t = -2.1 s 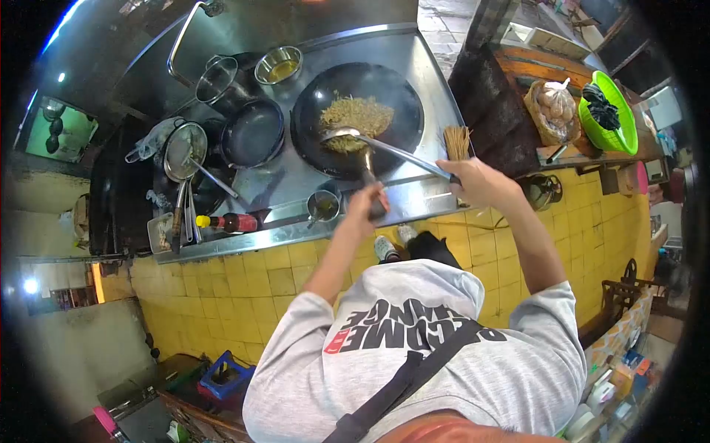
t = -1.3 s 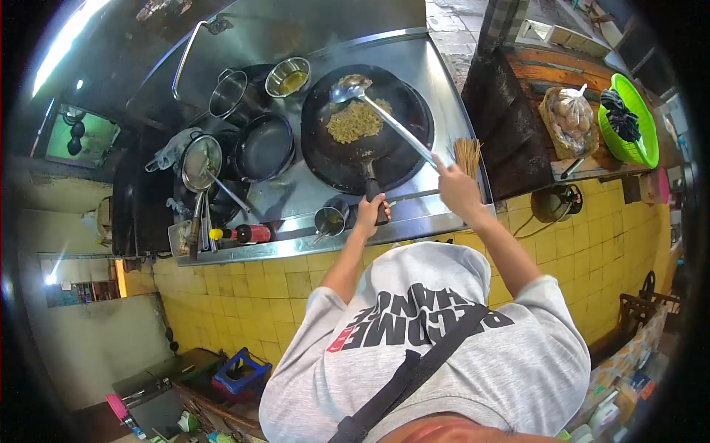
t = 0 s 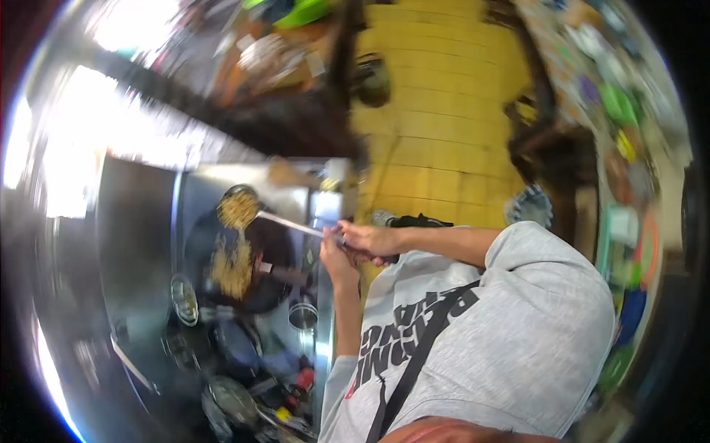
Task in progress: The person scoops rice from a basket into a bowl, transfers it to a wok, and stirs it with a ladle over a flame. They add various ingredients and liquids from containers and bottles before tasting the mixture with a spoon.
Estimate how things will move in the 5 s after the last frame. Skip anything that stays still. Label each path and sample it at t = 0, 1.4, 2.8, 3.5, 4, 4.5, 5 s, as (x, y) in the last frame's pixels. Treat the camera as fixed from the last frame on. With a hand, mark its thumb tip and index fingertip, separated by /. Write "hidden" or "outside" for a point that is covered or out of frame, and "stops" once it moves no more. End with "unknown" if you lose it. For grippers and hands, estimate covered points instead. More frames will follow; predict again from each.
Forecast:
long metal ladle: (283, 221) (520, 41) (585, 35) (602, 54) (621, 65) (617, 72) (614, 70)
metal spoon: hidden hidden hidden (655, 129) (655, 99) (647, 118) (650, 111)
left hand: (330, 230)/(340, 230) (497, 83)/(491, 85) (562, 22)/(560, 23) (557, 20)/(556, 19) (576, 21)/(579, 27) (571, 22)/(577, 33) (569, 21)/(573, 31)
right hand: (346, 234)/(339, 229) (589, 128)/(588, 128) (640, 138)/(640, 145) (665, 141)/(660, 143) (656, 102)/(655, 104) (652, 135)/(649, 131) (653, 120)/(651, 122)

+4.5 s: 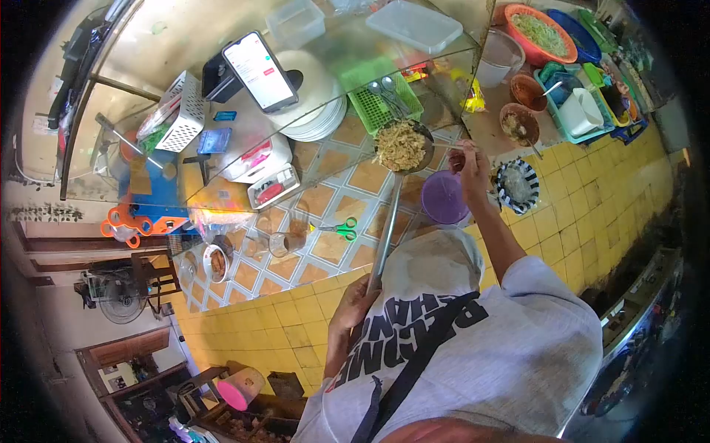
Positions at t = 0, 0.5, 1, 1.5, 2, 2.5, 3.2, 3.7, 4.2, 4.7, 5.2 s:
long metal ladle: (394, 202) (399, 209) (392, 203) (398, 201) (399, 200) (390, 196) (373, 204) (370, 206) stops
metal spoon: (437, 144) (437, 146) (426, 135) (443, 134) (444, 132) (445, 130) (451, 329) (448, 348) (452, 364) (492, 356) (475, 409)
right hand: (469, 144)/(458, 145) (462, 149)/(456, 147) (445, 140)/(439, 136) (478, 133)/(468, 133) (475, 129)/(467, 129) (501, 101)/(483, 105) (592, 134)/(546, 184) (621, 186)/(558, 217) (645, 298)/(601, 289) (658, 267)/(621, 268) (647, 219)/(564, 292)

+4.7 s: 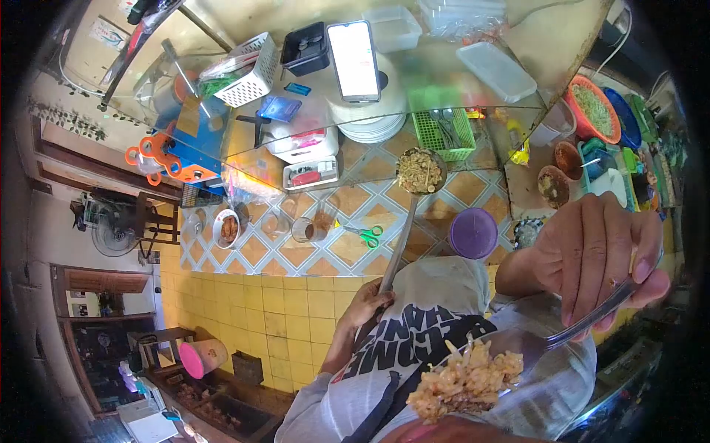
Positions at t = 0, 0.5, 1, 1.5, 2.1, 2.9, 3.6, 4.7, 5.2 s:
long metal ladle: (408, 219) (408, 219) (405, 222) (402, 221) (396, 235) outside outside outside hidden
metal spoon: (555, 340) (545, 365) (539, 211) (503, 198) (480, 190) hidden hidden hidden (475, 198)
left hand: (393, 294)/(393, 290) (393, 296)/(394, 294) (392, 296)/(389, 297) (396, 296)/(394, 296) (415, 317)/(415, 313) (502, 433)/(501, 430) outside/(569, 441) (551, 426)/(550, 424) (479, 411)/(479, 407)
right hand: (658, 283)/(640, 278) (657, 244)/(620, 276) (620, 139)/(603, 145) (512, 197)/(511, 197) (469, 193)/(466, 189) (479, 418)/(473, 412) (569, 442)/(568, 442) (518, 359)/(517, 357) (505, 293)/(500, 287)

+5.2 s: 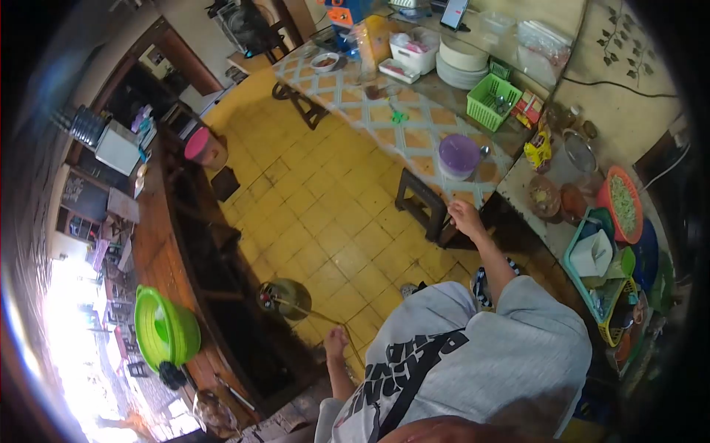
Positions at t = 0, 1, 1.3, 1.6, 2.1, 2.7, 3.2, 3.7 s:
clear plastic container: (495, 28) (495, 28) (495, 28) (495, 28) (495, 28) (495, 27) (513, 33) outside
left hand: (337, 326)/(339, 326) (280, 182)/(282, 183) (295, 183)/(300, 184) (306, 175)/(310, 178) (318, 194)/(322, 195) (320, 207)/(323, 212) (320, 191)/(322, 196) (308, 224)/(312, 226)
right hand: (451, 208)/(451, 205) (443, 24)/(456, 10) (445, 23)/(457, 10) (446, 23)/(458, 10) (472, 10)/(479, 3) (496, 25)/(492, 24) (522, 31)/(526, 28) outside

